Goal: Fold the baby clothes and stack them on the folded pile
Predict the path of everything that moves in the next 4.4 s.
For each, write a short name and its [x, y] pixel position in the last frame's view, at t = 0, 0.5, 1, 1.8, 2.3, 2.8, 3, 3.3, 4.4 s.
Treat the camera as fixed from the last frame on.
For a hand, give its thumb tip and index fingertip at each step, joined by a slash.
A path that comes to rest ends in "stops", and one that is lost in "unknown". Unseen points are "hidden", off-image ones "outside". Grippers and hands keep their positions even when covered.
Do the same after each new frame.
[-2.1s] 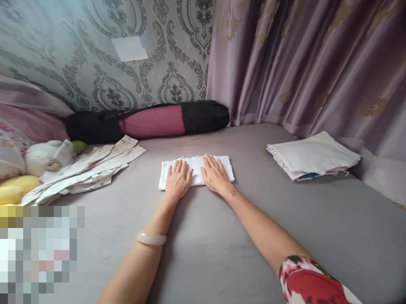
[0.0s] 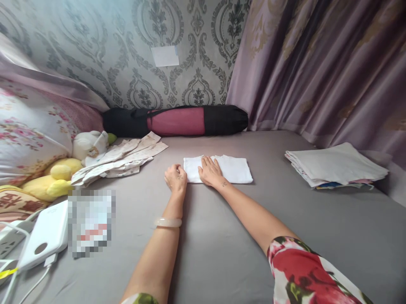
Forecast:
left hand: [178, 168]/[180, 166] [177, 168]/[178, 166] [176, 168]/[177, 165] [182, 164]/[183, 159] [195, 170]/[198, 168] [196, 170]/[199, 168] [201, 171]/[202, 169] [202, 171]/[202, 169] [205, 173]/[205, 168]
right hand: [199, 167]/[203, 158] [193, 166]/[196, 158] [191, 167]/[195, 159] [187, 167]/[188, 159] [199, 168]/[198, 161] [207, 165]/[207, 158] [213, 168]/[212, 160] [212, 168]/[212, 160] [222, 164]/[224, 157]

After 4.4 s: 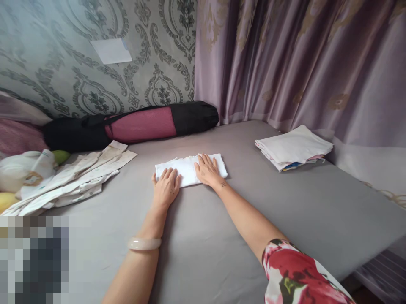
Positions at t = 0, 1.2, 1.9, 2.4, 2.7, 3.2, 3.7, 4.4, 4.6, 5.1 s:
white baby garment: [190, 170] [190, 170] [190, 170] [190, 170] [191, 170] [192, 170] [192, 170] [189, 155] [191, 156] [191, 177]
left hand: [179, 176]/[179, 171] [178, 176]/[178, 171] [176, 175]/[176, 170] [174, 167]/[174, 171] [168, 165]/[171, 165] [172, 164]/[171, 162] [169, 165]/[171, 164] [161, 150]/[159, 148] [160, 156]/[160, 154] [162, 188]/[165, 187]
right hand: [196, 163]/[199, 155] [207, 161]/[214, 154] [207, 160]/[214, 154] [210, 159]/[212, 157] [214, 156]/[213, 155] [215, 158]/[210, 154] [214, 156]/[210, 156] [218, 142]/[215, 140] [220, 147]/[216, 146] [226, 172]/[220, 173]

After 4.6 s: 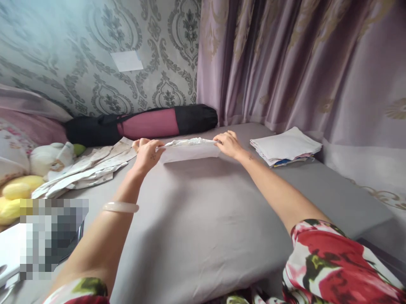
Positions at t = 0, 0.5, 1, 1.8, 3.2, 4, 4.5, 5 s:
white baby garment: [190, 149] [190, 168] [191, 173] stops
left hand: [164, 148]/[164, 148] [165, 176]/[167, 175] [165, 188]/[168, 188] [190, 169]/[190, 164] [170, 170]/[169, 164] [179, 170]/[176, 165] [181, 168]/[179, 163] [188, 171]/[186, 165]
right hand: [216, 143]/[213, 143] [221, 165]/[216, 166] [221, 176]/[217, 178] [194, 170]/[191, 162] [211, 163]/[214, 156] [205, 165]/[209, 159] [200, 165]/[203, 158] [198, 168]/[200, 161]

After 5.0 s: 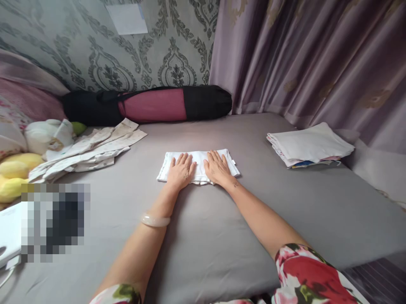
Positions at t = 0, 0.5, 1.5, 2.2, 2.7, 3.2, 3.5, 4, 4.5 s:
left hand: [194, 164]/[192, 156] [196, 165]/[197, 160] [175, 167]/[175, 161] [164, 167]/[167, 162] [158, 171]/[162, 163] [153, 170]/[157, 162] [149, 169]/[151, 160] [160, 169]/[164, 159] [170, 171]/[176, 163]
right hand: [205, 161]/[208, 153] [199, 162]/[199, 153] [189, 161]/[193, 153] [179, 164]/[184, 153] [170, 164]/[176, 154] [165, 163]/[172, 152] [160, 165]/[166, 154] [171, 161]/[173, 151] [176, 162]/[178, 154]

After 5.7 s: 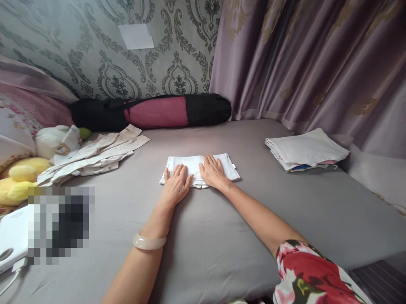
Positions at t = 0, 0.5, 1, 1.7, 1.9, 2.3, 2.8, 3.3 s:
left hand: [191, 175]/[190, 168] [191, 176]/[189, 167] [192, 177]/[189, 168] [192, 176]/[188, 168] [194, 177]/[189, 168] [196, 179]/[189, 168] [196, 179]/[189, 168] [163, 166]/[161, 168]
right hand: [200, 164]/[203, 156] [203, 164]/[206, 157] [208, 164]/[212, 157] [214, 165]/[219, 156] [216, 166]/[222, 158] [202, 170]/[207, 158] [199, 173]/[203, 161] [234, 160]/[234, 165]

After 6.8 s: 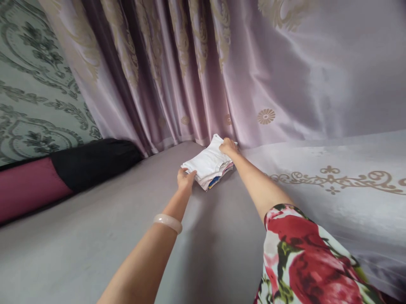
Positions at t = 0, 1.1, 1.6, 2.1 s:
left hand: [196, 171]/[189, 169] [110, 261]/[99, 265] unknown
right hand: [222, 147]/[222, 144] [200, 156]/[202, 154] [198, 163]/[202, 157] [189, 173]/[189, 167]

